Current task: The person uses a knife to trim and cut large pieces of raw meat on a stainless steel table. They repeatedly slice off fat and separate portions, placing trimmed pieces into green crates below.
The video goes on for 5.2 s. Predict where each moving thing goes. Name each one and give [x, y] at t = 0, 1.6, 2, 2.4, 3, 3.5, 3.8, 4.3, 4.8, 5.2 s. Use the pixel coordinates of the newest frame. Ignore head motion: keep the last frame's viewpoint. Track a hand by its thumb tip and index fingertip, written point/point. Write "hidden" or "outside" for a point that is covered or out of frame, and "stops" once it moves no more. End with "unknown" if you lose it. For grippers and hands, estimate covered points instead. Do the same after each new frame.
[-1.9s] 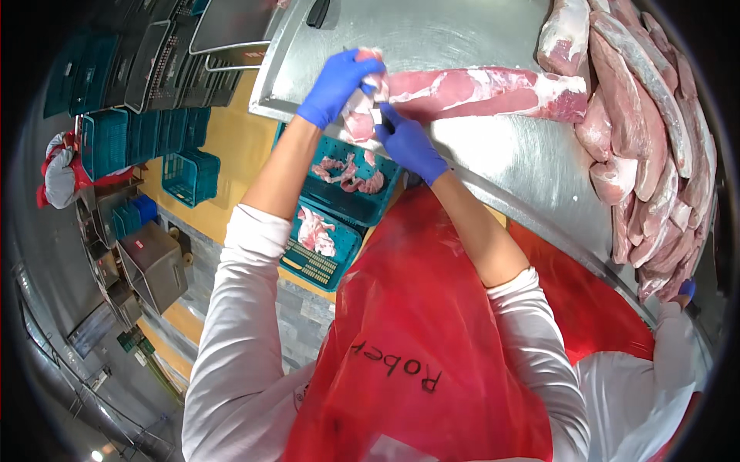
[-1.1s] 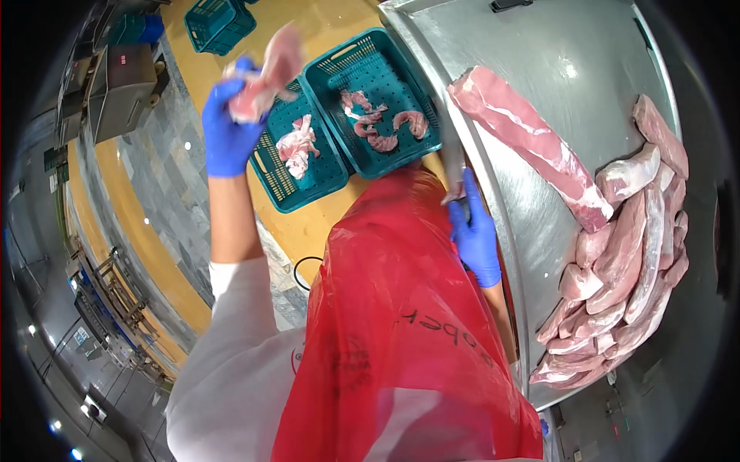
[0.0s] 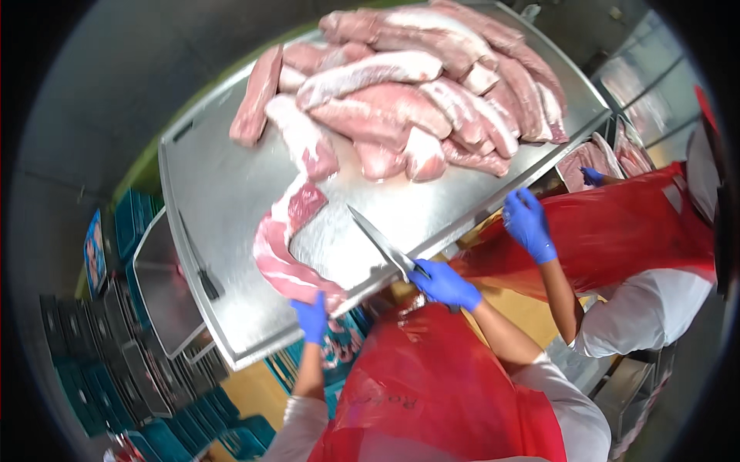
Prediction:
large black-handled knife: [391, 252] [428, 260] [416, 251] [421, 267] [405, 266] [414, 281] [439, 255] [406, 257] [397, 267] [364, 234]
long pork loin: [273, 246] [379, 249] [372, 250] [371, 253] [370, 251] [369, 248] [365, 231] stops
left hand: [319, 292]/[290, 295] [375, 265]/[379, 239] [346, 284]/[347, 263] [322, 290]/[325, 269] [326, 292]/[327, 270] [314, 263]/[312, 242] [334, 230]/[330, 209] [366, 225]/[358, 217] [344, 224]/[346, 225] [306, 228]/[308, 227]
right hand: [408, 276]/[406, 266] [439, 280]/[436, 259] [424, 263]/[418, 243] [435, 284]/[429, 263] [424, 284]/[416, 264] [432, 298]/[423, 277] [447, 280]/[447, 256] [413, 278]/[415, 256] [409, 289]/[406, 266] [373, 262]/[372, 240]

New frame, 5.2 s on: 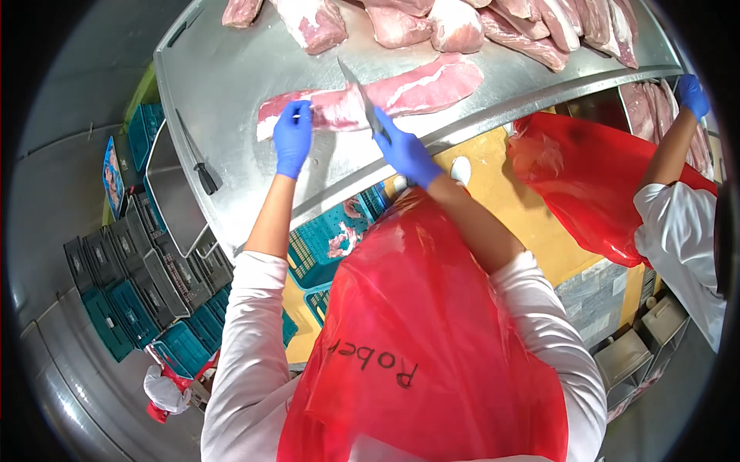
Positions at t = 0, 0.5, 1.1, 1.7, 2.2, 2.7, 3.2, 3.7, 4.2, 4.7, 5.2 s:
large black-handled knife: [369, 110] [465, 145] [418, 145] [369, 121] [351, 133] [326, 153] [408, 119] [437, 97] [488, 127] [496, 119] [502, 129]
long pork loin: [370, 100] [370, 109] [373, 106] [365, 111] [366, 108] [373, 107] [364, 114] [364, 114] [387, 109] [376, 111] [377, 113]
fatty meat trimming: hidden hidden hidden hidden hidden [313, 121] [223, 265] [334, 335] hidden hidden hidden
left hand: [299, 107]/[303, 105] [303, 151]/[292, 146] [358, 109]/[361, 100] [348, 110]/[344, 101] [342, 104]/[338, 96] [311, 116]/[305, 105] [214, 286]/[211, 276] [321, 343]/[321, 344] [322, 171]/[301, 147] [411, 91]/[403, 80] [414, 84]/[405, 76]
right hand: [380, 144]/[381, 117] [478, 180]/[478, 167] [429, 173]/[432, 145] [380, 138]/[376, 113] [363, 148]/[358, 124] [335, 172]/[324, 155] [423, 136]/[411, 113] [451, 117]/[447, 88] [496, 153]/[497, 124] [511, 141]/[505, 116] [517, 150]/[509, 122]

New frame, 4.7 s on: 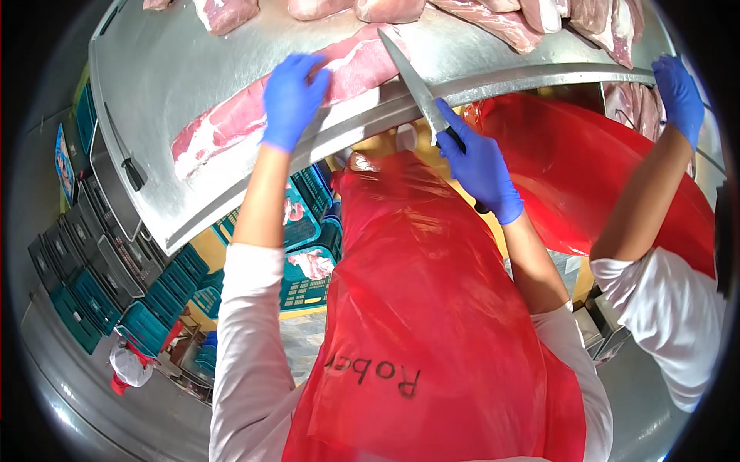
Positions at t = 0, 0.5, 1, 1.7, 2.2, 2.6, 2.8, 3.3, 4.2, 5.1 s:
large black-handled knife: [428, 110] [432, 125] [395, 72] [388, 89] [447, 112] [404, 116] [382, 104] [377, 115] [335, 102] [366, 112]
thin strip of meat: hidden hidden hidden hidden hidden hidden hidden [336, 51] [295, 62] hidden
left hand: [323, 73]/[317, 58] [329, 63]/[321, 53] [306, 86]/[290, 64] [305, 76]/[289, 61] [367, 55]/[357, 46] [339, 50]/[335, 56] [340, 47]/[337, 50] [333, 41]/[332, 43] [274, 45]/[277, 44] [297, 96]/[297, 96]
right hand: [443, 140]/[442, 106] [448, 153]/[445, 116] [409, 92]/[404, 65] [409, 119]/[402, 93] [453, 154]/[460, 113] [415, 151]/[419, 110] [387, 126]/[388, 86] [388, 145]/[385, 107] [353, 130]/[344, 92] [395, 139]/[382, 107]

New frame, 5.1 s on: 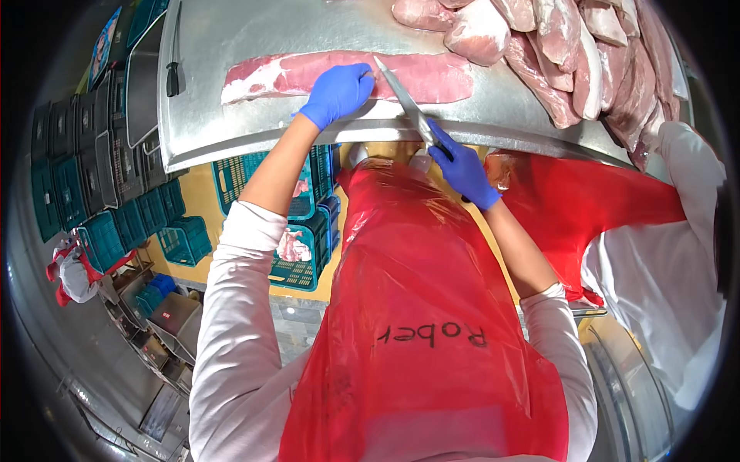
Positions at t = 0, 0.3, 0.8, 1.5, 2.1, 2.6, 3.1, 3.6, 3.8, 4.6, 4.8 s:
large black-handled knife: [416, 118] [385, 94] [374, 91] [428, 74] [413, 141] [331, 110] [375, 81] [395, 53] [379, 44] [311, 73] [329, 110]
long pork loin: [349, 74] [346, 70] [346, 70] [346, 70] [346, 70] [346, 70] [346, 70] [356, 60] [368, 50] [361, 54] [360, 53]
thin strip of meat: hidden hidden hidden [326, 109] [371, 97] [342, 108] [234, 195] hidden hidden hidden hidden
left hand: [370, 78]/[367, 79] [363, 75]/[366, 77] [357, 92]/[356, 85] [280, 107]/[286, 99] [374, 114]/[369, 114] [348, 106]/[351, 105] [249, 199]/[247, 197] [253, 72]/[246, 63] [264, 85]/[260, 83] [276, 90]/[272, 74] [272, 91]/[269, 76]
right hand: [430, 149]/[430, 120] [395, 125]/[395, 97] [397, 128]/[399, 99] [428, 98]/[440, 73] [415, 177]/[429, 151] [362, 150]/[364, 123] [379, 113]/[391, 83] [413, 74]/[405, 48] [381, 70]/[386, 42] [319, 87]/[317, 64] [336, 128]/[336, 102]

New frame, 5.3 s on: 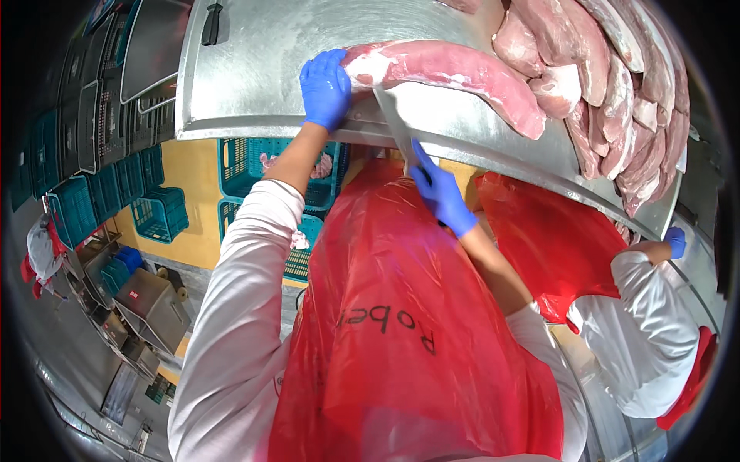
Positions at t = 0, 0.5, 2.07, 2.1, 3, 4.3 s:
large black-handled knife: [406, 148] [424, 119] [302, 123] [310, 123] [484, 144] [473, 175]
long pork loin: [439, 64] [453, 64] [435, 61] [435, 61] [435, 61] [408, 112]
small meat scrap: [365, 69] [364, 46] hidden hidden hidden hidden
left hand: [342, 69]/[344, 53] [371, 57]/[354, 52] [224, 68]/[222, 50] [194, 96]/[188, 73] [318, 150]/[311, 134] [409, 120]/[419, 105]
right hand: [415, 171]/[418, 140] [430, 153]/[441, 121] [312, 136]/[300, 108] [321, 135]/[309, 105] [473, 170]/[496, 148] [463, 210]/[480, 189]

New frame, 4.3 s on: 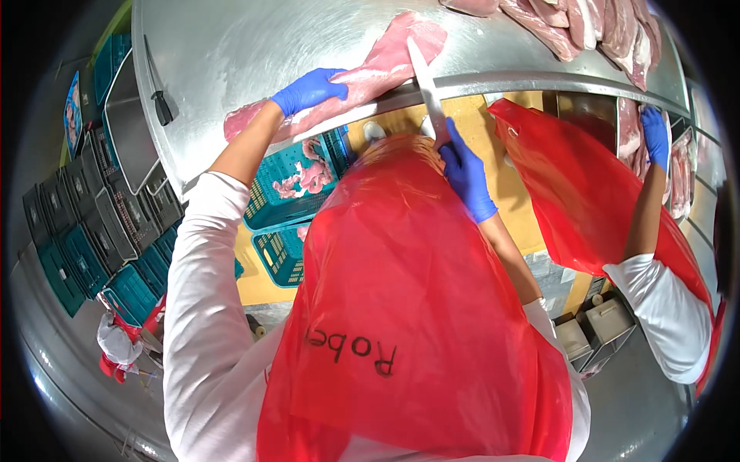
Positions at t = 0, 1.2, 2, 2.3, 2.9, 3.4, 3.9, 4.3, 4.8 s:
large black-handled knife: [435, 112] [469, 132] [394, 132] [374, 144] [417, 152] [409, 171] [429, 137] [404, 162] [375, 150]
long pork loin: [345, 89] [356, 89] [346, 95] [344, 96] [341, 100] [341, 107] [346, 98] [344, 103] [338, 102]
left hand: [345, 95]/[354, 77] [368, 97]/[382, 78] [363, 88]/[356, 81] [365, 71]/[357, 66] [272, 206]/[277, 196] [246, 140]/[248, 133] [350, 120]/[347, 113] [333, 121]/[332, 116] [327, 115]/[320, 108]
right hand: [443, 151]/[449, 123] [475, 173]/[480, 143] [400, 149]/[399, 118] [391, 162]/[382, 133] [431, 173]/[425, 142] [433, 194]/[421, 160] [446, 173]/[447, 137] [428, 191]/[418, 160] [389, 171]/[379, 141]

